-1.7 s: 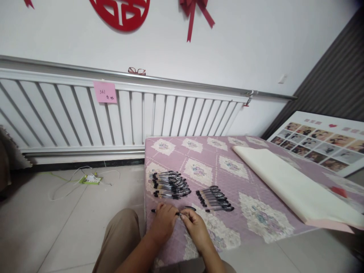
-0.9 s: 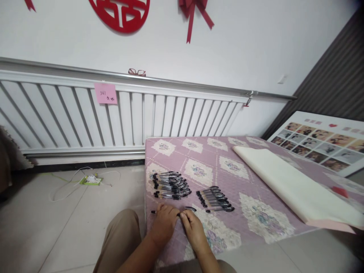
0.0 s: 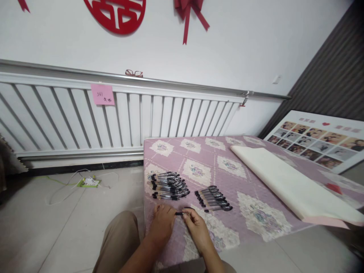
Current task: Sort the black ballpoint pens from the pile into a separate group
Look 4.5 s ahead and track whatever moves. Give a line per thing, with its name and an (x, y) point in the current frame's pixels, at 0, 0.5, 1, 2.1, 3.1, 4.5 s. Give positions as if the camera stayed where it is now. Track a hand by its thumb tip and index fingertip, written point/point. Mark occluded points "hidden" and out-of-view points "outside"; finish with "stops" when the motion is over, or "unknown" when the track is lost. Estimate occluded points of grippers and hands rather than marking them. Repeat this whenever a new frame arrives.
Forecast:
black ballpoint pen: (176, 214) (175, 214) (175, 214) (175, 213) (176, 212) (172, 206)
left hand: (173, 215)/(176, 215) (173, 214)/(176, 213) (172, 213)/(176, 213) (171, 213)/(176, 213) (172, 213)/(177, 212) (167, 210)/(172, 206)
right hand: (184, 213)/(182, 212) (183, 213)/(182, 210) (183, 213)/(181, 211) (182, 214)/(181, 216) (188, 210)/(186, 212) (186, 213)/(184, 204)

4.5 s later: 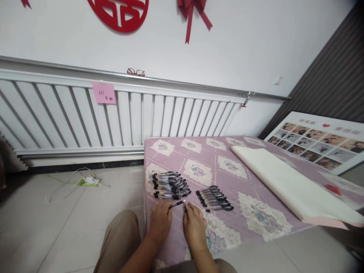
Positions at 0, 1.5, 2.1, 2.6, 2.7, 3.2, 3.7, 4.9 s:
black ballpoint pen: (173, 206) (175, 208) (177, 210) (181, 215) (182, 215) (183, 217) (184, 218) (225, 217)
clear pen cap with black clip: hidden (198, 213) (196, 216) (197, 216) (198, 216) (194, 218) (195, 218) (236, 215)
left hand: (169, 209)/(174, 206) (168, 212)/(175, 208) (169, 214)/(176, 210) (171, 216)/(178, 213) (173, 217)/(179, 214) (176, 219)/(182, 218) (177, 221)/(183, 219) (177, 218)/(181, 216)
right hand: (187, 213)/(185, 204) (196, 214)/(194, 207) (193, 216)/(191, 209) (194, 215)/(194, 207) (194, 216)/(194, 208) (191, 217)/(189, 213) (191, 217)/(189, 213) (236, 213)/(236, 211)

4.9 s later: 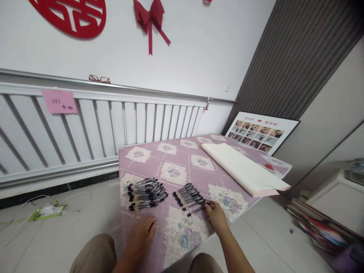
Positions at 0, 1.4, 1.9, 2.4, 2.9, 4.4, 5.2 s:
left hand: (153, 225)/(158, 220) (153, 224)/(157, 221) (153, 224)/(157, 221) (153, 225)/(157, 221) (146, 220)/(151, 211) (148, 217)/(152, 208) (149, 217)/(152, 210)
right hand: (206, 203)/(206, 201) (204, 203)/(206, 199) (200, 210)/(204, 200) (199, 210)/(201, 201) (204, 207)/(205, 205) (155, 204)/(155, 204) (156, 204)/(155, 205)

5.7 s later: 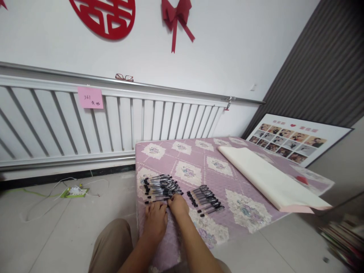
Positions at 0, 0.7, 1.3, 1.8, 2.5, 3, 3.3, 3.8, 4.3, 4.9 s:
black ballpoint pen: (164, 206) (167, 209) (167, 211) stops
right hand: (171, 201)/(170, 202) (178, 199)/(178, 203) (178, 207)/(176, 206) (177, 209)/(176, 209) (175, 213)/(175, 212) (176, 214)/(176, 213) (176, 214)/(176, 215) (176, 215)/(175, 214) (174, 211)/(176, 219) (175, 210)/(174, 215)

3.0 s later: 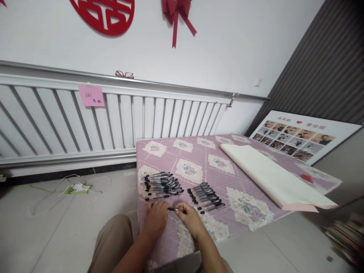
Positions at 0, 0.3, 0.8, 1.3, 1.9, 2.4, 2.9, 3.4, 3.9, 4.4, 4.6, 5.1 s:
right hand: (176, 211)/(176, 210) (176, 211)/(176, 212) (176, 212)/(175, 211) (174, 207)/(176, 215) (175, 207)/(174, 212) (174, 209)/(173, 208) (174, 207)/(174, 213) (173, 209)/(173, 210) (179, 203)/(179, 210) (177, 205)/(179, 212) (179, 202)/(177, 207) (178, 194)/(176, 191)

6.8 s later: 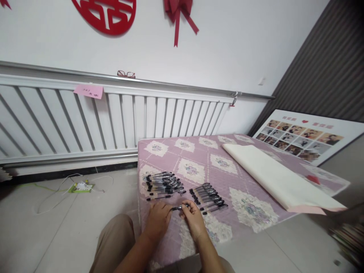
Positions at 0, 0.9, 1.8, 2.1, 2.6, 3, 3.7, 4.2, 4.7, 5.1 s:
black ballpoint pen: (173, 209) (173, 207) (172, 209) (176, 209) (212, 219) (218, 213) stops
clear pen cap with black clip: (184, 207) hidden (180, 207) (185, 207) (221, 212) (228, 211) stops

